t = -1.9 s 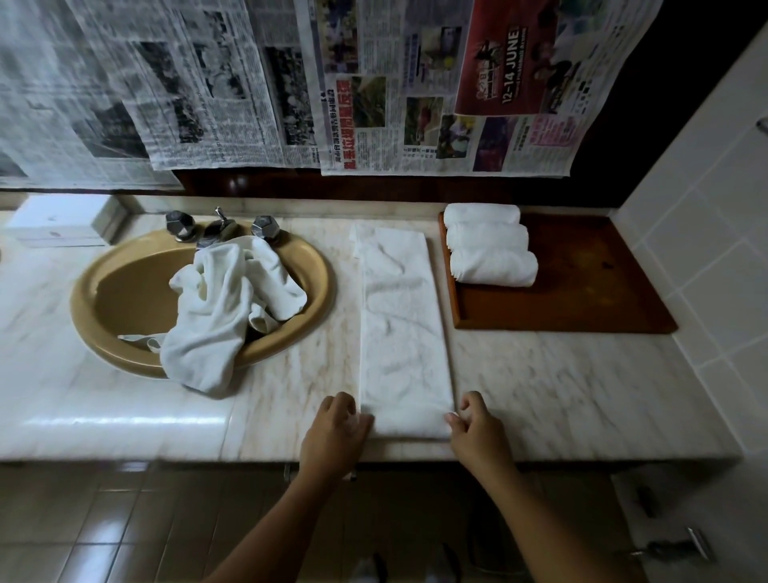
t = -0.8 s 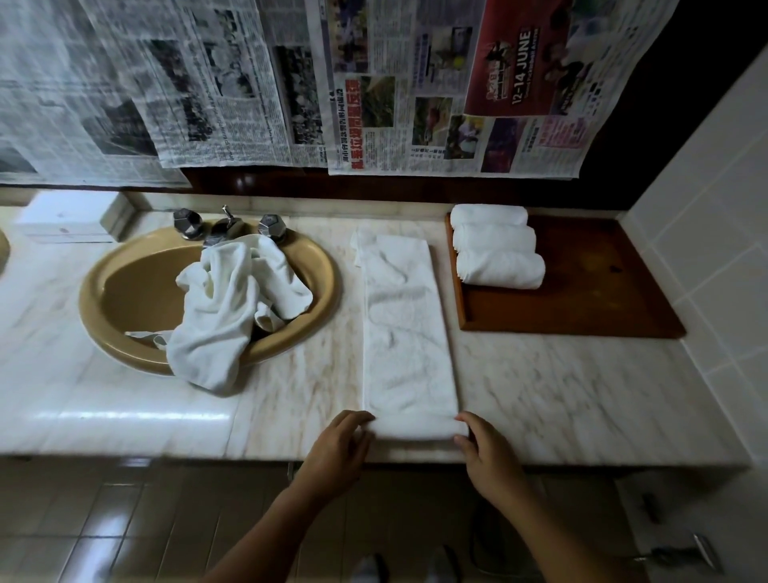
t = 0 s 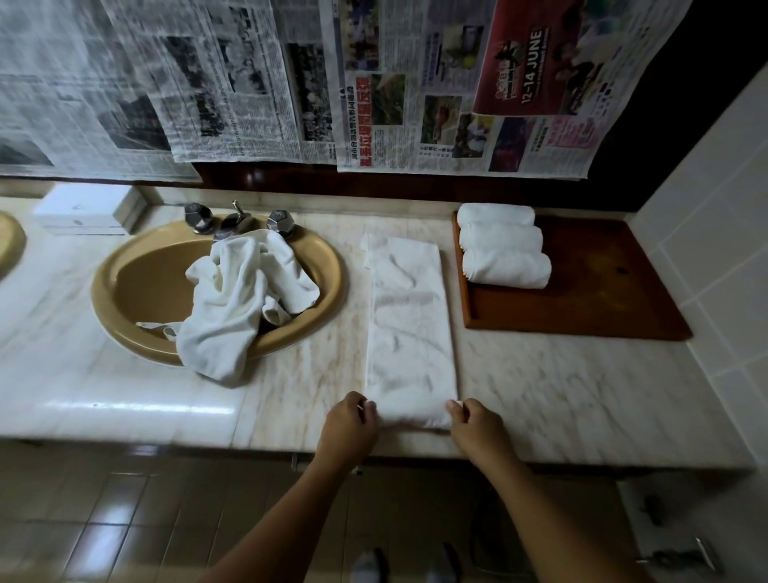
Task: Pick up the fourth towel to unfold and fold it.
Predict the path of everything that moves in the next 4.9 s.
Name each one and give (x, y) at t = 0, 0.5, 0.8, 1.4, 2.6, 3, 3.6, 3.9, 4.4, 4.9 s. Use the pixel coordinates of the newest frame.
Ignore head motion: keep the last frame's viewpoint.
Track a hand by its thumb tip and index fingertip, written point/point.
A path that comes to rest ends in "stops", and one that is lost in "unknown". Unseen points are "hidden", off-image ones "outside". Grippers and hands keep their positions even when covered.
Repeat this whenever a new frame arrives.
white hand towel: (409, 332) (411, 331) (411, 333) (405, 350) (401, 344) (401, 345) (402, 339) stops
left hand: (369, 400)/(366, 406) (375, 427)/(375, 409) (373, 437)/(374, 405) (365, 450)/(364, 422) (369, 407)/(357, 399) (375, 429)/(375, 410) (367, 412)/(370, 388) (366, 387)/(367, 383) (367, 389)/(376, 387) (372, 382)/(373, 377)
right hand: (450, 401)/(457, 414) (451, 421)/(450, 408) (456, 433)/(450, 402) (450, 451)/(445, 425) (448, 408)/(451, 402) (449, 413)/(446, 408) (445, 409)/(445, 392) (446, 386)/(444, 387) (450, 398)/(433, 384) (438, 393)/(438, 373)

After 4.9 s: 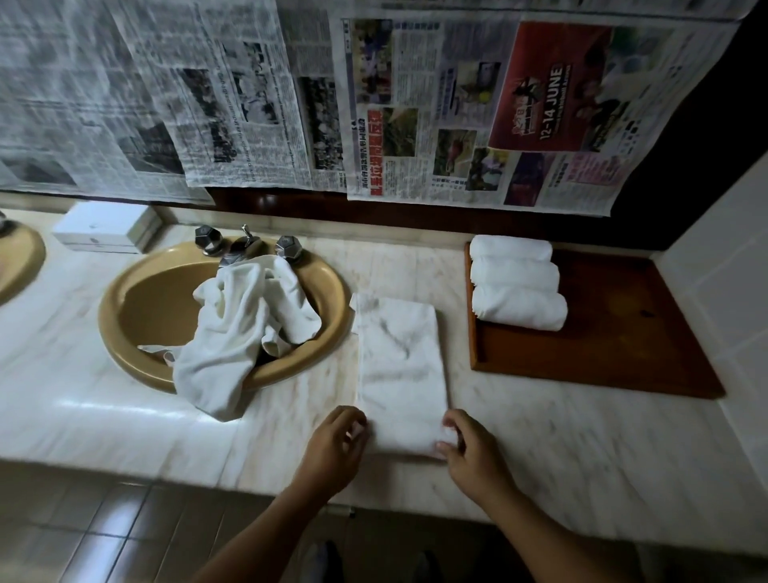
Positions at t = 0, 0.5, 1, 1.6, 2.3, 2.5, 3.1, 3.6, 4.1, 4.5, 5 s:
white hand towel: (401, 377) (400, 374) (397, 369) (395, 365) (403, 378) (400, 291) (426, 232) (404, 367) (402, 338) (405, 334) (396, 362)
left hand: (365, 429)/(367, 424) (368, 443)/(367, 413) (361, 401)/(357, 409) (387, 446)/(381, 411) (372, 340)/(380, 318) (378, 210)/(392, 178) (382, 247)/(397, 214) (369, 466)/(383, 421) (367, 410)/(380, 375) (371, 405)/(387, 369) (369, 437)/(369, 412)
right hand: (437, 444)/(438, 422) (436, 455)/(440, 416) (441, 422)/(441, 387) (441, 412)/(428, 385) (435, 340)/(443, 329) (442, 210)/(442, 187) (453, 253)/(453, 211) (436, 471)/(432, 424) (437, 422)/(430, 375) (435, 420)/(431, 370) (430, 436)/(434, 411)

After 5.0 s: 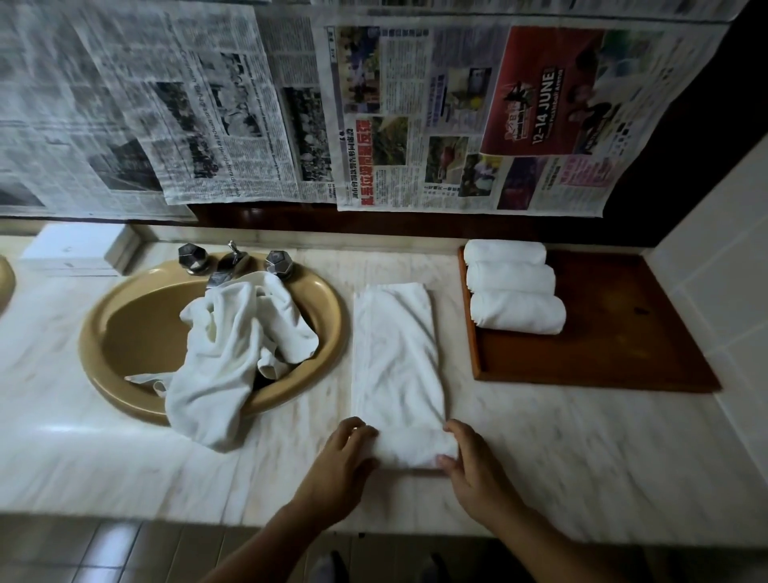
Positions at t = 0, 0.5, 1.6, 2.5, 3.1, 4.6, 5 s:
white hand towel: (400, 379) (398, 371) (402, 373) (402, 377) (400, 374) (405, 399) (402, 401)
left hand: (378, 460)/(375, 433) (373, 423)/(369, 415) (383, 438)/(390, 409) (374, 417)/(378, 381) (381, 427)/(379, 391) (382, 440)/(384, 399) (382, 418)/(379, 392)
right hand: (440, 455)/(441, 427) (439, 418)/(439, 407) (442, 419)/(447, 405) (441, 425)/(435, 399) (442, 401)/(438, 392) (434, 404)/(435, 391) (427, 438)/(430, 397)

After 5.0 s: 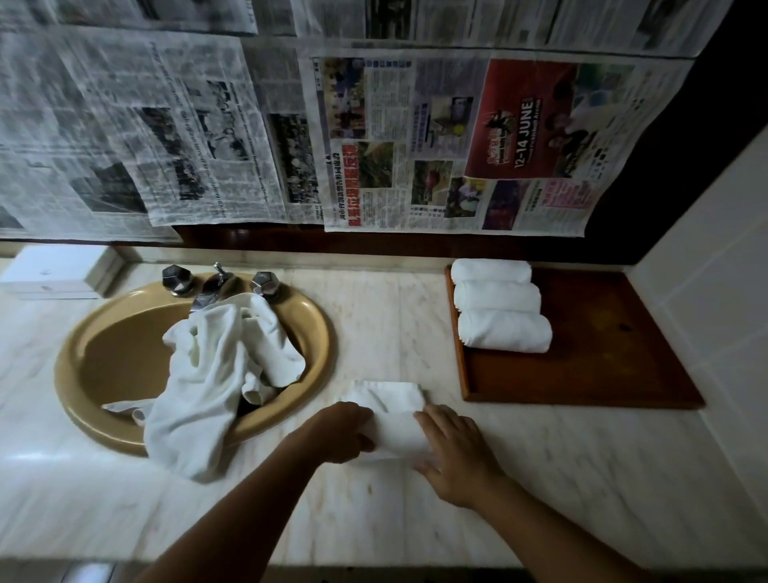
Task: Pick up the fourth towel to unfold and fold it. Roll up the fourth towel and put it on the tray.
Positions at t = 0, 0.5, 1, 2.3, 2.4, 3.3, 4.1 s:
white hand towel: (391, 426) (394, 431) (395, 426) (524, 329) (570, 305) (584, 254) (585, 266)
left hand: (371, 443)/(367, 416) (370, 491)/(374, 425) (378, 471)/(370, 413) (464, 356)/(488, 330) (514, 333)/(540, 306) (561, 285)/(568, 273) (560, 284)/(555, 268)
right hand: (416, 464)/(419, 421) (413, 444)/(415, 417) (420, 424)/(421, 418) (508, 374)/(513, 331) (556, 349)/(563, 305) (544, 300)/(572, 277) (561, 299)/(567, 279)

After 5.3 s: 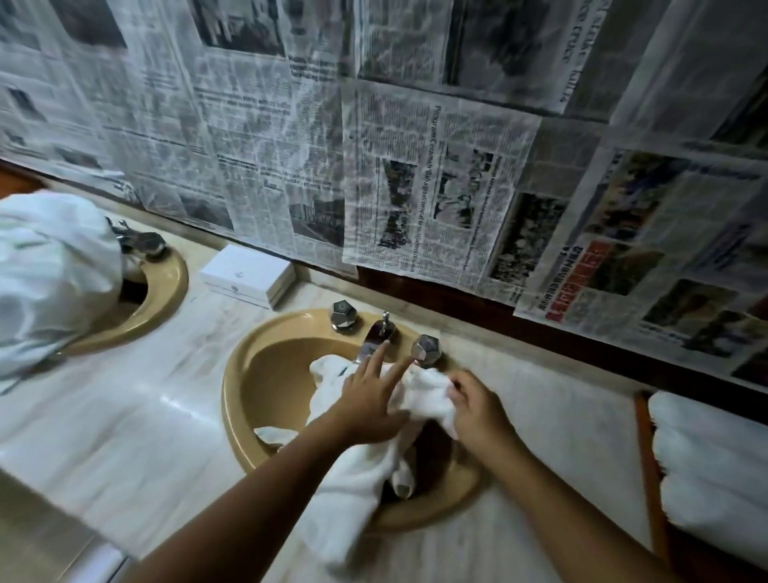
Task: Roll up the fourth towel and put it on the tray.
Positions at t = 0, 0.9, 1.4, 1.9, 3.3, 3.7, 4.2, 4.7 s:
white hand towel: (426, 397) outside outside outside outside hidden hidden hidden

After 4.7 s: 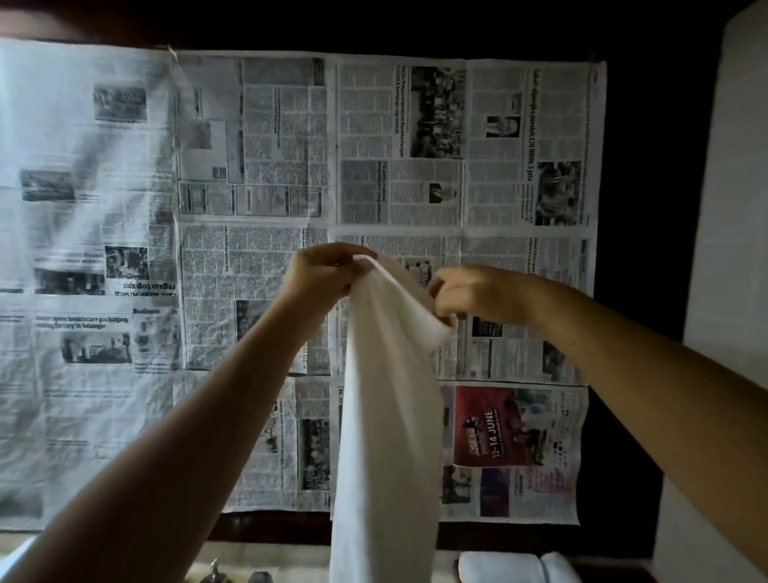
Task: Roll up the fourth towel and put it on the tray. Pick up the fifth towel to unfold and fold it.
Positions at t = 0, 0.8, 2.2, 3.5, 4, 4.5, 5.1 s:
white hand towel: (390, 415) (417, 416) (415, 480) (431, 504) (424, 494) outside outside
left hand: (365, 268)/(374, 259) (345, 255)/(344, 242) (357, 413)/(367, 411) (373, 335)/(383, 327) (373, 440)/(379, 430) outside outside
right hand: (433, 314)/(442, 327) (442, 250)/(445, 234) (443, 422)/(448, 421) (452, 327)/(462, 332) (468, 452)/(478, 450) outside outside

